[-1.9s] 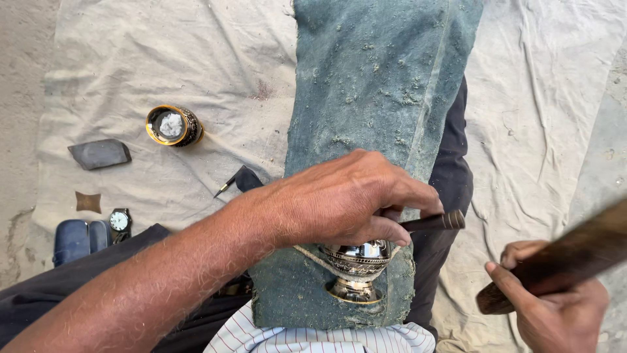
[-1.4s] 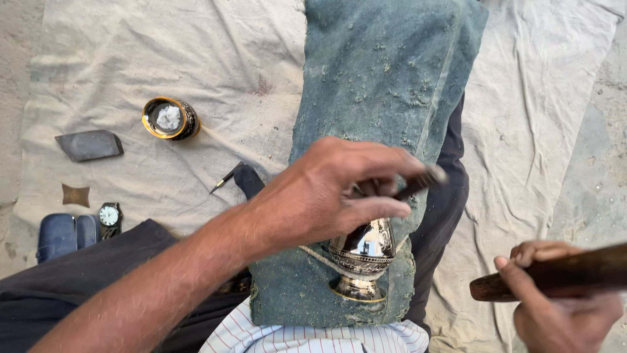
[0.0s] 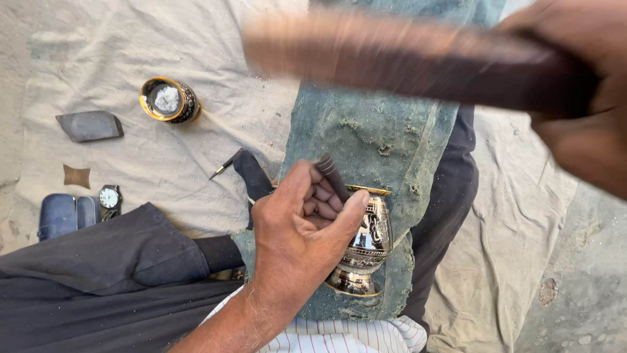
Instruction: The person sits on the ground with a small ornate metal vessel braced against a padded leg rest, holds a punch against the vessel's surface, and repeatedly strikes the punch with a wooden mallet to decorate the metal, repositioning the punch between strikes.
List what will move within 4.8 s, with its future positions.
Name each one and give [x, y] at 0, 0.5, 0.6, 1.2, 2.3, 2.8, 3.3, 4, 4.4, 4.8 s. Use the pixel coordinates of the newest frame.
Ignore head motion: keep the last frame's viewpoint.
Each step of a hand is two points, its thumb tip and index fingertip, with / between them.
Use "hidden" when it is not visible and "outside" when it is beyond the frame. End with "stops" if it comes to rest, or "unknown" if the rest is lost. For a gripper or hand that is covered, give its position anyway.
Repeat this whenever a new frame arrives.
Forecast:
dark wooden mallet stick: [421, 63] [439, 124] [507, 62] [502, 207] [532, 118] [414, 116] [398, 94] [352, 65] [413, 40] [494, 74]
dark ringed metal punch: [336, 183] [372, 179] [381, 177] [414, 201] [368, 169] [356, 171] [341, 183] [333, 194] [347, 189] [376, 180]
left hand: [363, 199]/[339, 201] [382, 207]/[368, 179] [387, 208]/[377, 172] [407, 232]/[415, 199] [379, 197]/[367, 169] [371, 199]/[358, 184] [363, 202]/[341, 204] [358, 204]/[342, 210] [368, 208]/[347, 211] [384, 213]/[372, 182]
right hand: [516, 100]/[487, 54] [526, 144]/[481, 109] [517, 169]/[504, 137] [511, 248]/[531, 246] [521, 203]/[533, 183] [513, 131]/[476, 98] [499, 107]/[452, 69] [492, 107]/[456, 59] [459, 100]/[449, 50] [512, 171]/[505, 135]

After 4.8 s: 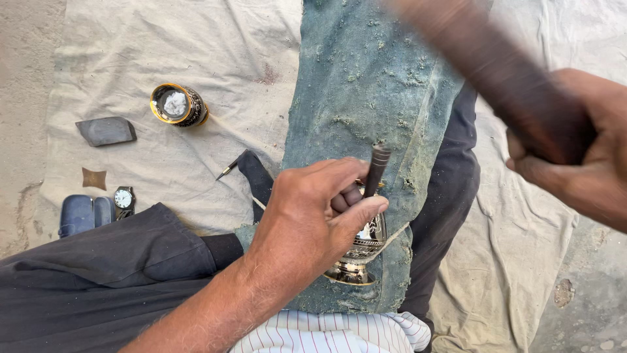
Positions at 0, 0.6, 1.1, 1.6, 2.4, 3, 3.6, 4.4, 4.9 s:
dark wooden mallet stick: [495, 71] [510, 204] [570, 283] [526, 286] [544, 236] [506, 82] [590, 112] [560, 258] [576, 286]
dark ringed metal punch: [374, 176] [411, 201] [437, 226] [431, 232] [423, 200] [365, 181] [398, 186] [420, 206] [423, 210]
left hand: [382, 209]/[371, 179] [398, 230]/[406, 198] [416, 252]/[447, 216] [399, 255]/[445, 227] [415, 233]/[431, 189] [378, 207]/[360, 189] [394, 219]/[389, 189] [397, 233]/[429, 191] [397, 238]/[426, 198]
right hand: [517, 168]/[508, 131] [519, 265]/[530, 237] [492, 297]/[508, 293] [465, 305]/[487, 287] [496, 283]/[518, 268] [537, 166]/[547, 120] [541, 219]/[536, 186] [491, 279]/[514, 258] [505, 271]/[532, 259]

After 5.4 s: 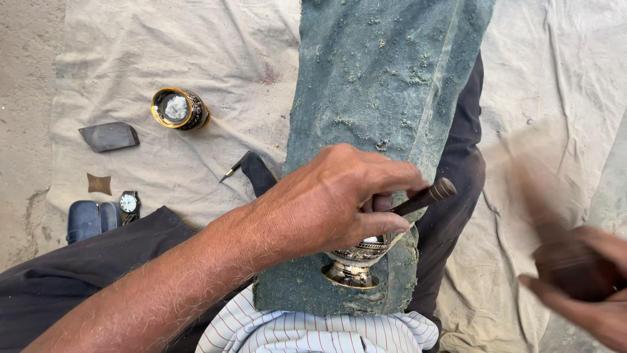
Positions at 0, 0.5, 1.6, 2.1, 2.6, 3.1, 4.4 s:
dark wooden mallet stick: [556, 224] [539, 268] [532, 245] [564, 231] [521, 91] [485, 188] [531, 216]
dark ringed metal punch: [417, 201] [435, 211] [418, 202] [379, 184] [367, 187] [408, 195] [426, 178]
left hand: [408, 238]/[417, 194] [408, 239]/[433, 201] [402, 229]/[420, 191] [387, 207]/[366, 191] [379, 207]/[359, 195] [407, 224]/[409, 199] [415, 214]/[430, 166]
right hand: [528, 279]/[546, 260] [481, 289]/[496, 262] [485, 263]/[504, 239] [515, 217]/[536, 195] [512, 168]/[508, 139] [508, 237]/[501, 213] [461, 264]/[477, 238]

